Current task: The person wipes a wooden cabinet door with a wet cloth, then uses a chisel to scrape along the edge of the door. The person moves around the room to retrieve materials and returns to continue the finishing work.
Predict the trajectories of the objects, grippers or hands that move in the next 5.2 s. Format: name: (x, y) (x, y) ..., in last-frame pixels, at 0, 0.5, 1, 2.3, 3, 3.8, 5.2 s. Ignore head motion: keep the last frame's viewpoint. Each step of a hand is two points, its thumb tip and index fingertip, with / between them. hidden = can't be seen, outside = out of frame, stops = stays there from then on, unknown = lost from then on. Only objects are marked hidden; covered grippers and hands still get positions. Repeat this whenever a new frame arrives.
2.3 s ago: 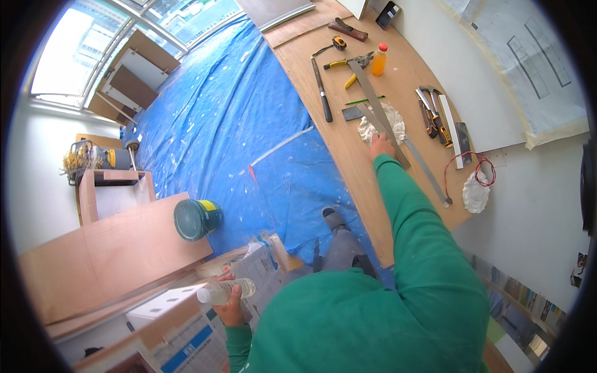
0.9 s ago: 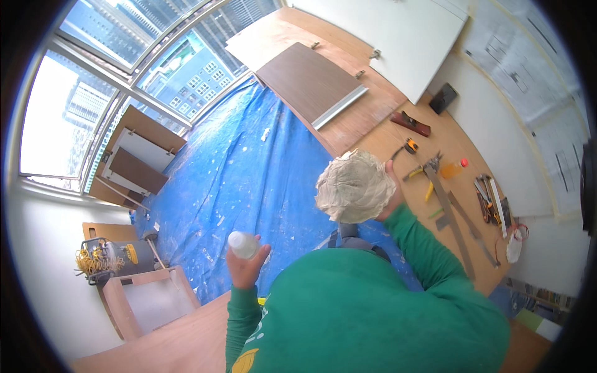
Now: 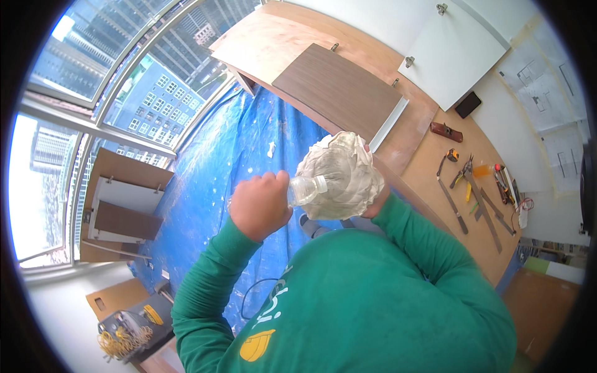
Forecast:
crumpled off-white cloth: (341, 175) (310, 120) (310, 83) (297, 113) (293, 115) (357, 149) (350, 133)
clear plastic bottle with white cap: (294, 192) (257, 130) (256, 74) (271, 73) (359, 19) (361, 26) (361, 26)
left hand: (284, 204)/(277, 191) (247, 147)/(242, 134) (244, 91)/(243, 80) (268, 92)/(284, 80) (365, 34)/(360, 30) (337, 70)/(348, 61) unknown
right hand: (363, 145)/(332, 144) (333, 93)/(303, 94) (336, 63)/(306, 62) (316, 112)/(321, 99) (299, 129)/(314, 118) (351, 143)/(359, 152) (338, 123)/(350, 139)

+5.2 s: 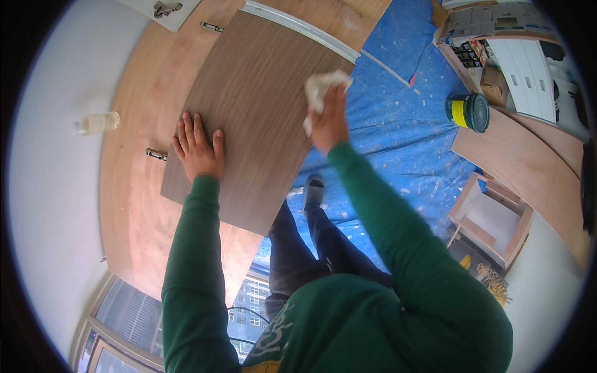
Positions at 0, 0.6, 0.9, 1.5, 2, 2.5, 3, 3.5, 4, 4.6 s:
crumpled off-white cloth: (322, 91) (307, 137) (307, 134) (355, 55) (354, 62) (351, 74) (340, 101) (349, 89) (357, 79) (333, 124)
right hand: (306, 112)/(331, 90) (298, 159)/(311, 147) (304, 151)/(312, 143) (348, 64)/(354, 61) (345, 75)/(352, 77) (345, 79)/(351, 78) (340, 88)/(343, 82) (347, 79)/(350, 76) (351, 72)/(354, 67) (337, 98)/(340, 95)

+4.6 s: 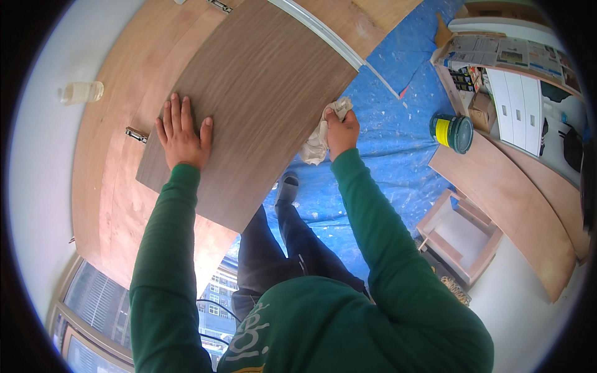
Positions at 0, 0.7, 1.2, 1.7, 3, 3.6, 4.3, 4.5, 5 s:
crumpled off-white cloth: (323, 127) (351, 90) (337, 105) (345, 97) (310, 129) (320, 118) (286, 170) (303, 149) (320, 125)
right hand: (332, 102)/(335, 99) (350, 78)/(351, 76) (335, 95)/(335, 93) (342, 85)/(344, 83) (304, 135)/(308, 129) (307, 129)/(313, 120) (280, 170)/(286, 159) (298, 142)/(307, 136) (313, 124)/(321, 114)

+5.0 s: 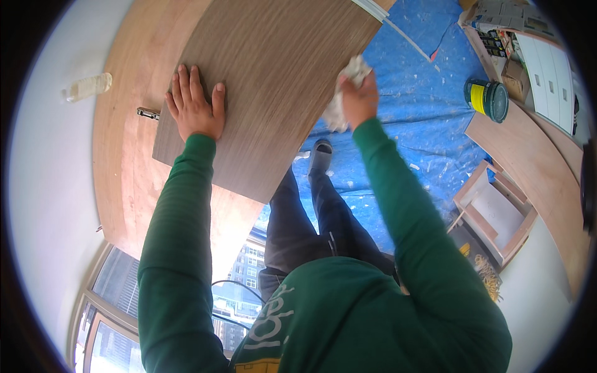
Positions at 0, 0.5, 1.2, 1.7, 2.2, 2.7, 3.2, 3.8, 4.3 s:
crumpled off-white cloth: (347, 82) (351, 80) (339, 97) (342, 94) (342, 116) (308, 131) (352, 73) (330, 104) (281, 175)
right hand: (339, 81)/(347, 71) (337, 90)/(343, 76) (335, 88)/(343, 80) (337, 88)/(343, 81) (338, 112)/(345, 100) (303, 142)/(306, 132) (335, 85)/(341, 73) (316, 117)/(322, 107) (282, 190)/(280, 181)

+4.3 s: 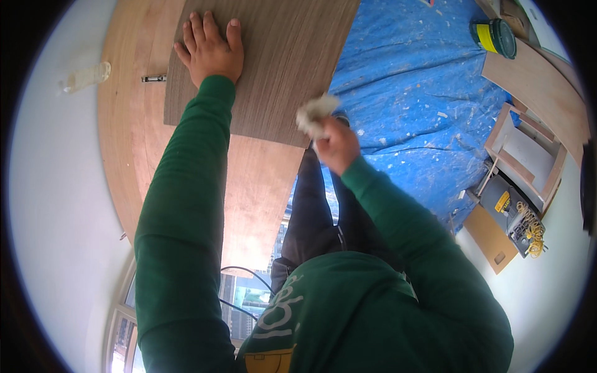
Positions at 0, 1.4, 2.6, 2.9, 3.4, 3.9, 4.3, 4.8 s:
crumpled off-white cloth: (315, 116) (356, 32) (336, 89) (361, 97) (351, 20) (353, 19) (351, 16) (331, 64)
right hand: (320, 133)/(316, 122) (343, 38)/(351, 27) (320, 96)/(331, 82) (355, 95)/(363, 80) (346, 28)/(348, 20) (347, 32)/(353, 23) (348, 31)/(354, 23) (334, 83)/(335, 67)

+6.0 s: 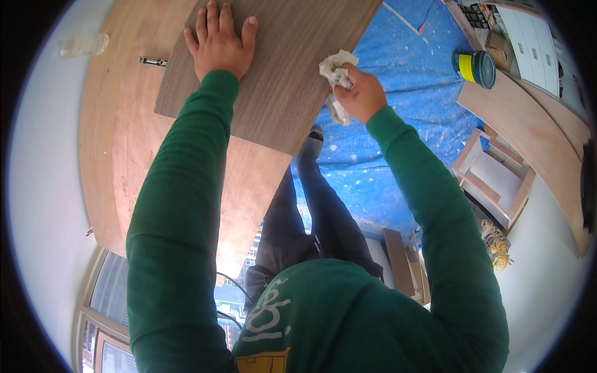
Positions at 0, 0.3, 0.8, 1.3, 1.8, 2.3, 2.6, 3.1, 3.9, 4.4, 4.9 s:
crumpled off-white cloth: (337, 73) (334, 82) (339, 93) (320, 123) (324, 118) (336, 96) (332, 102) (305, 155) (304, 159) (306, 168) (307, 153)
right hand: (335, 86)/(337, 74) (332, 97)/(336, 84) (329, 96)/(333, 82) (315, 125)/(317, 114) (321, 113)/(325, 106) (331, 93)/(333, 85) (328, 100)/(329, 94) (300, 153)/(301, 148) (298, 156)/(299, 153) (301, 165)/(302, 163) (299, 156)/(301, 149)

